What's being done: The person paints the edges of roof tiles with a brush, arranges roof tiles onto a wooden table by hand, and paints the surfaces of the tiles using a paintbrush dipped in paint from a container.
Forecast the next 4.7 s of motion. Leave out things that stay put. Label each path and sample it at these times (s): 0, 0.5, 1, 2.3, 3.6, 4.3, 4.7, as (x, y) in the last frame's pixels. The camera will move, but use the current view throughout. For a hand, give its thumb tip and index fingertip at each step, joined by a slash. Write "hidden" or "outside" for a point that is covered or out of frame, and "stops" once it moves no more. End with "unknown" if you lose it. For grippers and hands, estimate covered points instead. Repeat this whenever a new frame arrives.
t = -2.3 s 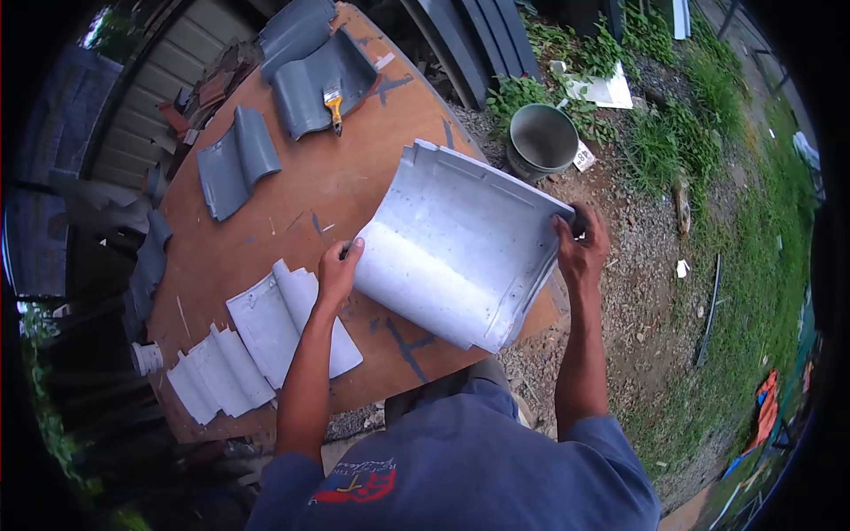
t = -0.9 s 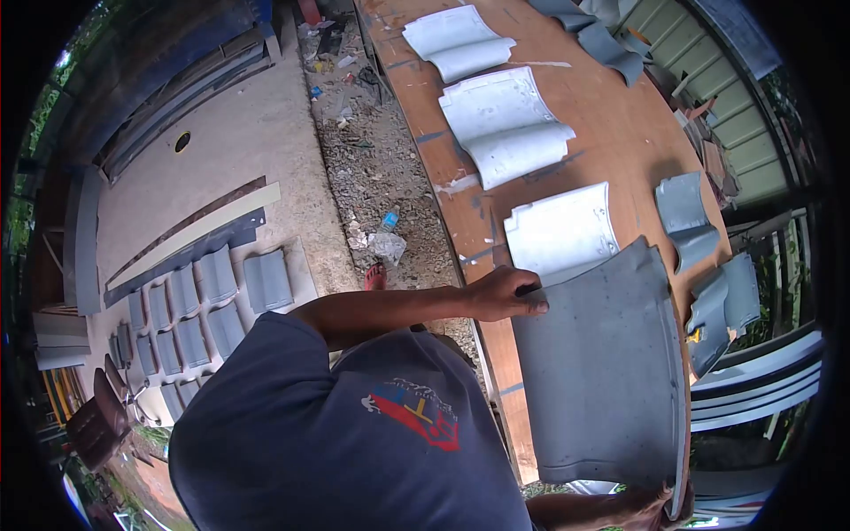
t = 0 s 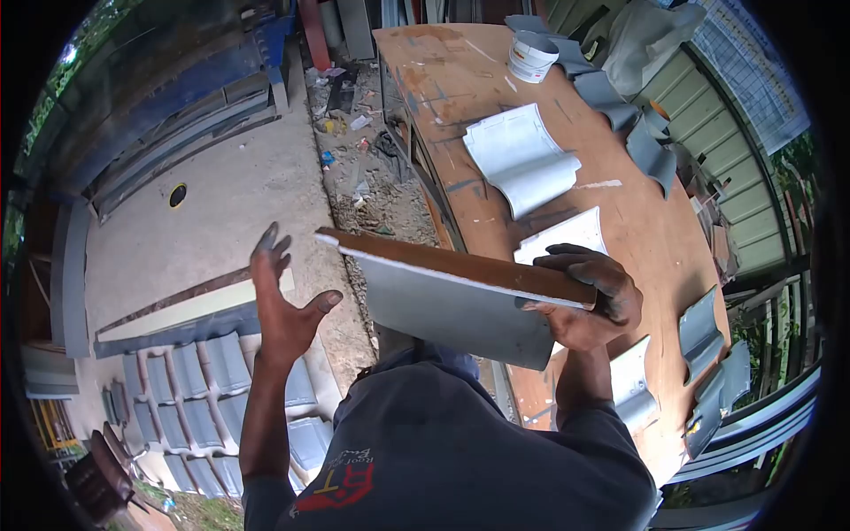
light grey curved roof tile: (454, 295) (433, 95) (415, 51) (464, 83) (472, 79) stops
left hand: (345, 297)/(279, 230) (368, 93)/(377, 77) (382, 49)/(386, 42) (442, 56)/(436, 62) (497, 129)/(498, 116) (607, 394)/(611, 392) (600, 468)/(597, 467)
right hand: (523, 293)/(575, 262) (480, 60)/(485, 47) (434, 14)/(450, 4) (452, 83)/(473, 90) (388, 276)/(396, 288) (439, 431)/(442, 437) outside

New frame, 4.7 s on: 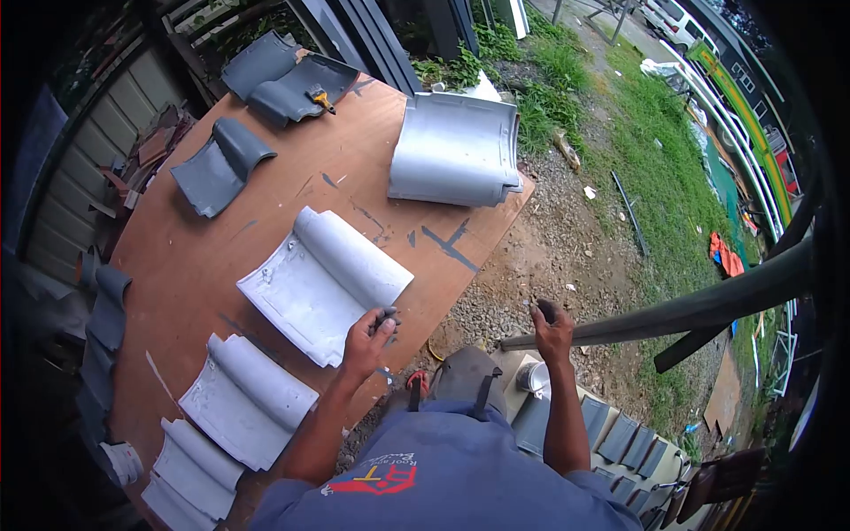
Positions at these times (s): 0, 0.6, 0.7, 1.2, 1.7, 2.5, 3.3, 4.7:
light grey curved roof tile: (454, 149) (450, 152) (447, 157) (446, 158) (320, 303) outside outside outside
left hand: (391, 320)/(394, 312) (388, 295)/(379, 296) (400, 301)/(391, 304) (403, 391)/(385, 396) (478, 498)/(477, 499) outside outside outside
right hand: (534, 311)/(539, 302) (464, 93)/(469, 83) (459, 101)/(464, 93) (458, 104)/(460, 96) (316, 224)/(309, 195) unknown

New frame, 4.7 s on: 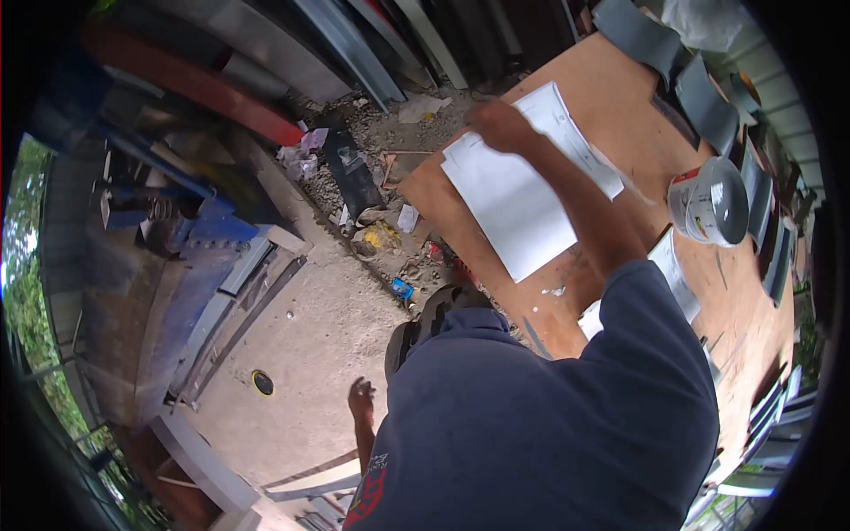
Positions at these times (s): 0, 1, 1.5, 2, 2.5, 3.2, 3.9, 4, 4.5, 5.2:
light grey curved roof tile: (668, 279) (668, 279) (668, 279) (668, 279) (636, 301) (625, 343) (653, 335) stops
light grey curved roof tile: (687, 448) (687, 448) (687, 448) (687, 448) (687, 448) (687, 448) (687, 448) (687, 448) (687, 446) (681, 429)
left hand: (368, 382)/(364, 375) (288, 275)/(291, 268) (466, 413)/(470, 400) (549, 457)/(554, 447) (615, 374)/(610, 365) (614, 386)/(602, 372) (661, 397)/(657, 386) (655, 398)/(652, 383) (691, 450)/(691, 432) (698, 431)/(697, 415)
right hand: (477, 131)/(470, 124) (447, 467)/(452, 464) (400, 480)/(402, 477) (442, 513)/(444, 510) (562, 500)/(565, 494) (663, 446)/(673, 440) (648, 455)/(658, 448) (651, 463)/(656, 453) (683, 494)/(684, 495) (681, 484)/(695, 479)

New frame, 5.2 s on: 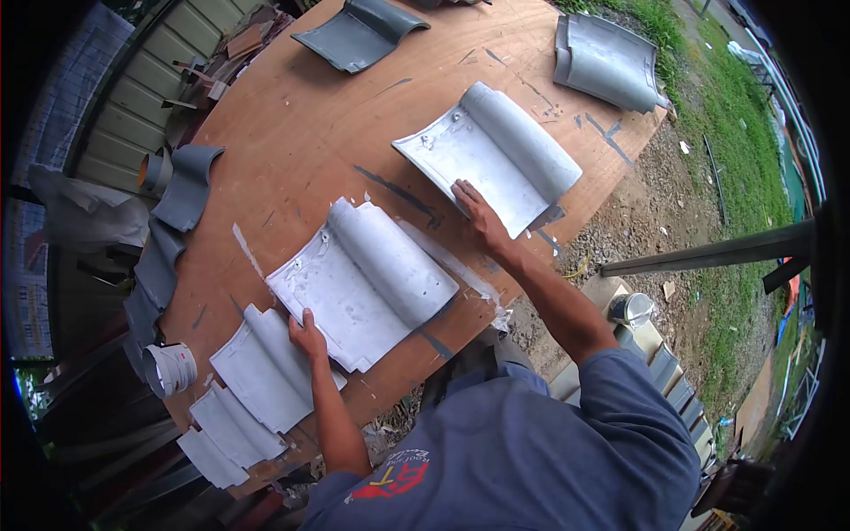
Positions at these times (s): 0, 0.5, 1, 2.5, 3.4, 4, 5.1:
light grey curved roof tile: (487, 159) (482, 178) stops
light grey curved roof tile: (608, 62) (608, 62) (608, 62) (640, 45) (488, 54) (489, 62) (494, 55)
light grey curved roof tile: hidden hidden hidden hidden (608, 36) (597, 60) (618, 106)
left hand: (307, 307)/(298, 309) (299, 314)/(284, 314) (482, 152)/(470, 137) (571, 96)/(545, 90) (439, 56)/(437, 65) (443, 59)/(432, 70) (448, 51)/(441, 63)
right hand: (472, 221)/(455, 187) (457, 235)/(456, 210) (655, 110)/(647, 119) outside (503, 2)/(501, 12) (605, 31)/(609, 20) (650, 83)/(658, 85)

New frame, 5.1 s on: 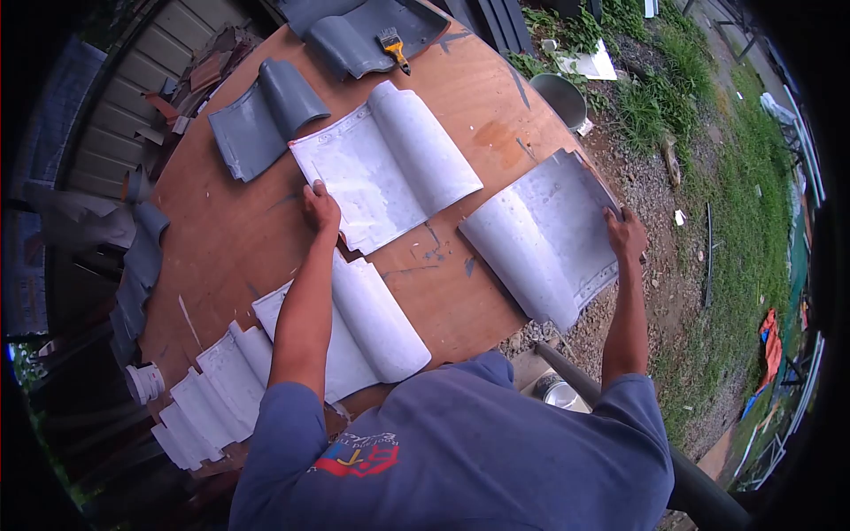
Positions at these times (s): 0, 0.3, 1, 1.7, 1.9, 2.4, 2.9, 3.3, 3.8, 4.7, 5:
light grey curved roof tile: (545, 239) (545, 247) (552, 242) (570, 246) (612, 273) (600, 176) (568, 167) (551, 223) (551, 234) (543, 245) (543, 245)
left hand: (318, 179)/(316, 187) (289, 276)/(280, 266) (367, 471)/(366, 471) (348, 464)/(346, 459) (363, 461)/(360, 458) (359, 455)/(353, 451) (438, 516)/(438, 518) (379, 495)/(373, 491) (396, 490)/(392, 486) outside (425, 526)/(425, 523)
right hand: (608, 212)/(622, 211) (571, 250)/(589, 238) (564, 323)/(557, 321) (615, 305)/(613, 306) (671, 315)/(677, 308) (638, 114)/(647, 99) (574, 112)/(582, 96) (555, 155)/(567, 133) (547, 171)/(557, 142) (307, 514)/(299, 511) (302, 513)/(299, 511)

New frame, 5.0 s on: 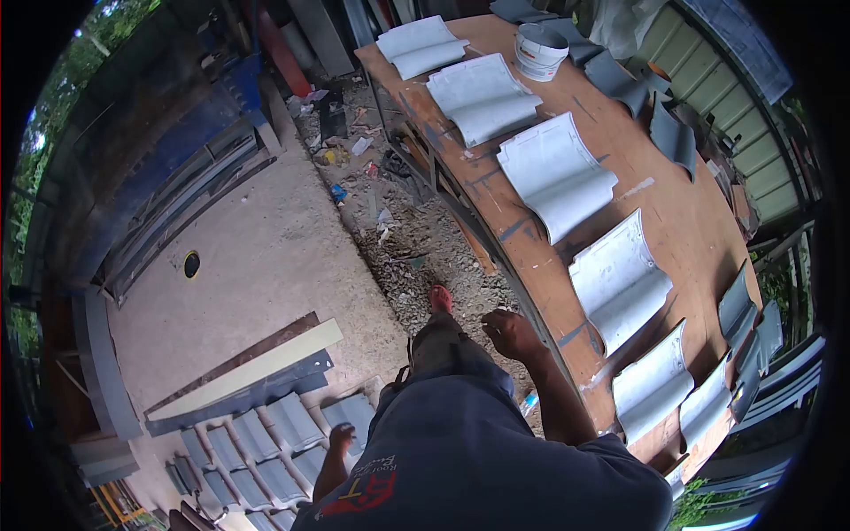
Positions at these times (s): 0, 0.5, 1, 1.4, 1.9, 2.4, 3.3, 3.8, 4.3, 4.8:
yellow-handled paintbrush: (736, 396) (736, 396) (736, 396) (736, 396) (736, 396) (736, 396) (736, 396) (739, 395) (761, 415) (773, 433)
left hand: (355, 425)/(354, 420) (325, 272)/(323, 266) (354, 195)/(356, 196) (360, 194)/(361, 192) (455, 275)/(460, 273) (464, 310)/(467, 304) (536, 393)/(535, 395) (576, 433)/(573, 433) (566, 440)/(564, 439) (461, 479)/(462, 479)
right hand: (486, 330)/(485, 322) (479, 217)/(479, 214) (498, 270)/(500, 271) (385, 358)/(391, 358) (375, 448)/(378, 450) (489, 504)/(493, 505) (728, 448)/(725, 450) (737, 399)/(730, 402) (755, 425)/(752, 426) (762, 453)/(764, 453)

